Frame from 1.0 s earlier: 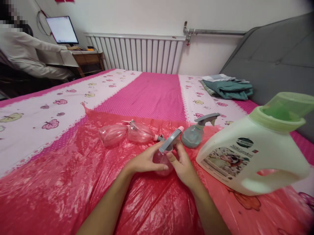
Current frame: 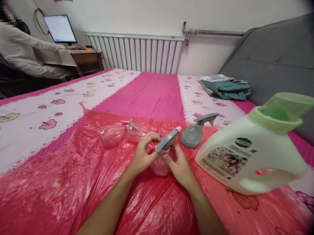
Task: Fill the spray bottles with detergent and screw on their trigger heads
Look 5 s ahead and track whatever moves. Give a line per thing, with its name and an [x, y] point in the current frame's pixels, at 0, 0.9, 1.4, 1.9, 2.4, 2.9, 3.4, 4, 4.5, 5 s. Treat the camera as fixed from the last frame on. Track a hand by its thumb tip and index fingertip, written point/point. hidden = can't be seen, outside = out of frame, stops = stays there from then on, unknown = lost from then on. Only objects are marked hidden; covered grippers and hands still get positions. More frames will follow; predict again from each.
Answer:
grey and pink trigger head: [167, 141] [166, 141] [166, 142] [168, 144] [168, 144] [167, 144] [173, 146] [177, 148] [175, 144] [176, 145]
left hand: [167, 151]/[163, 144] [164, 150]/[168, 143] [167, 153]/[165, 140] [164, 151]/[169, 144] [167, 152]/[167, 142] [165, 150]/[169, 142] [170, 166]/[169, 138] stops
right hand: [161, 153]/[164, 145] [157, 158]/[162, 145] [156, 159]/[160, 145] [157, 161]/[162, 146] [157, 160]/[161, 144] [162, 154]/[162, 142] [169, 150]/[164, 144] [166, 154]/[168, 145] [167, 152]/[168, 146] [171, 151]/[169, 144]

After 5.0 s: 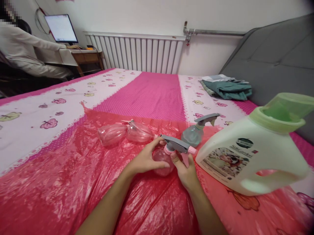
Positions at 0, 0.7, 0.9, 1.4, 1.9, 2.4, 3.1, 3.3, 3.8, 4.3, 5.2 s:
grey and pink trigger head: [177, 145] [176, 143] [175, 144] [178, 145] [180, 146] [184, 145] [181, 145] [180, 145] [179, 145] [179, 145] [176, 147]
left hand: [170, 167]/[169, 140] [169, 166]/[169, 138] [170, 166]/[170, 139] [169, 167]/[168, 139] [171, 167]/[171, 139] [171, 168]/[171, 140] [170, 166]/[171, 141] [170, 167]/[171, 140] [171, 167]/[171, 141] [171, 168]/[171, 141] [172, 167]/[174, 143]

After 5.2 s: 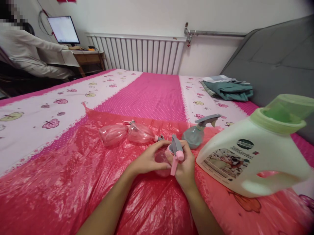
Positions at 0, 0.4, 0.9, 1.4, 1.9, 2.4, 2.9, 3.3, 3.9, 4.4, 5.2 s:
grey and pink trigger head: [177, 148] [174, 146] [167, 143] [162, 144] [163, 144] [162, 143] [161, 142] [163, 142] [166, 142] [168, 144] [169, 142]
left hand: [173, 168]/[175, 144] [171, 174]/[173, 141] [170, 150]/[169, 143] [166, 150]/[165, 144] [164, 149]/[164, 146] [169, 151]/[167, 147] [169, 152]/[163, 143] [168, 152]/[162, 146] [171, 155]/[164, 145] [171, 154]/[165, 148] [171, 155]/[168, 142]
right hand: [168, 152]/[172, 148] [166, 151]/[172, 147] [159, 154]/[168, 142] [161, 152]/[164, 145] [160, 154]/[162, 146] [158, 154]/[165, 142] [159, 158]/[168, 143] [168, 150]/[166, 142] [169, 149]/[168, 146] [169, 153]/[171, 146] [169, 151]/[168, 142]

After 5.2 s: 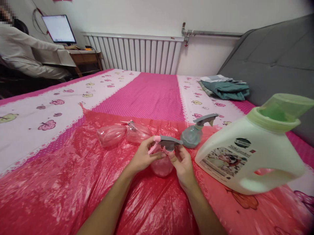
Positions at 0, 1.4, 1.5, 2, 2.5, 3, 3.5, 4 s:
left hand: [170, 155]/[167, 142] [168, 151]/[167, 145] [168, 150]/[167, 144] [167, 155]/[169, 144] [167, 150]/[170, 148] [170, 163]/[165, 144] [165, 152]/[165, 146] [166, 151]/[170, 145]
right hand: [168, 151]/[167, 142] [171, 150]/[167, 143] [172, 149]/[168, 144] [169, 152]/[168, 146] [165, 152]/[163, 144] [160, 155]/[163, 145] [158, 155]/[164, 141] [165, 152]/[166, 140]

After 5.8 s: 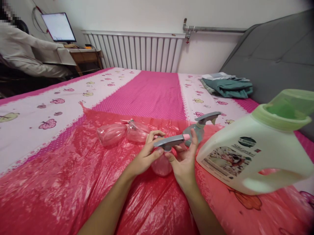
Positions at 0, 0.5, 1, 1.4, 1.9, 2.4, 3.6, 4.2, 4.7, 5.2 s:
grey and pink trigger head: [170, 142] [171, 143] [169, 143] [167, 144] [164, 143] [163, 143] [165, 142] stops
left hand: [165, 151]/[170, 142] [167, 150]/[170, 144] [164, 147]/[171, 147] [164, 146]/[168, 144] [166, 150]/[171, 144] [166, 149]/[169, 139] [163, 148]/[169, 140] [172, 150]/[171, 142] [171, 151]/[167, 142] [166, 151]/[171, 147]
right hand: [165, 151]/[192, 130] [162, 153]/[185, 131] [169, 151]/[163, 147] [166, 151]/[163, 142] [162, 154]/[163, 142] [167, 150]/[162, 142] [166, 153]/[163, 146] [162, 152]/[166, 147] [160, 152]/[167, 147] [159, 155]/[165, 146]

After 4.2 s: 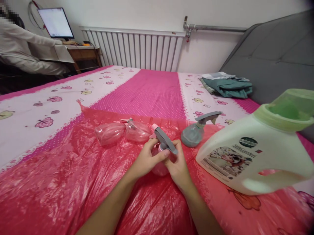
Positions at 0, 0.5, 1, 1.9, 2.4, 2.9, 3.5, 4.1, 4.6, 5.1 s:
translucent pink spray bottle: [160, 163] [160, 163] [159, 163] [162, 160] [164, 160] [164, 163] [165, 163] [161, 169] [162, 178] [164, 178]
grey and pink trigger head: [165, 140] [165, 140] [165, 141] [168, 139] [170, 140] [170, 145] [172, 142] [163, 128] [175, 143] [175, 143]
left hand: [171, 151]/[171, 142] [170, 151]/[166, 141] [165, 152]/[170, 147] [169, 180]/[168, 136] [173, 178]/[174, 144] [170, 182]/[176, 154] [170, 172]/[179, 145] [165, 171]/[170, 143] [170, 189]/[178, 157] [173, 186]/[180, 152]
right hand: [162, 152]/[166, 147] [160, 152]/[166, 147] [158, 155]/[164, 146] [169, 150]/[162, 142] [165, 149]/[161, 141] [167, 154]/[158, 145] [166, 149]/[163, 146] [175, 145]/[165, 140] [170, 153]/[159, 149] [168, 153]/[161, 150]

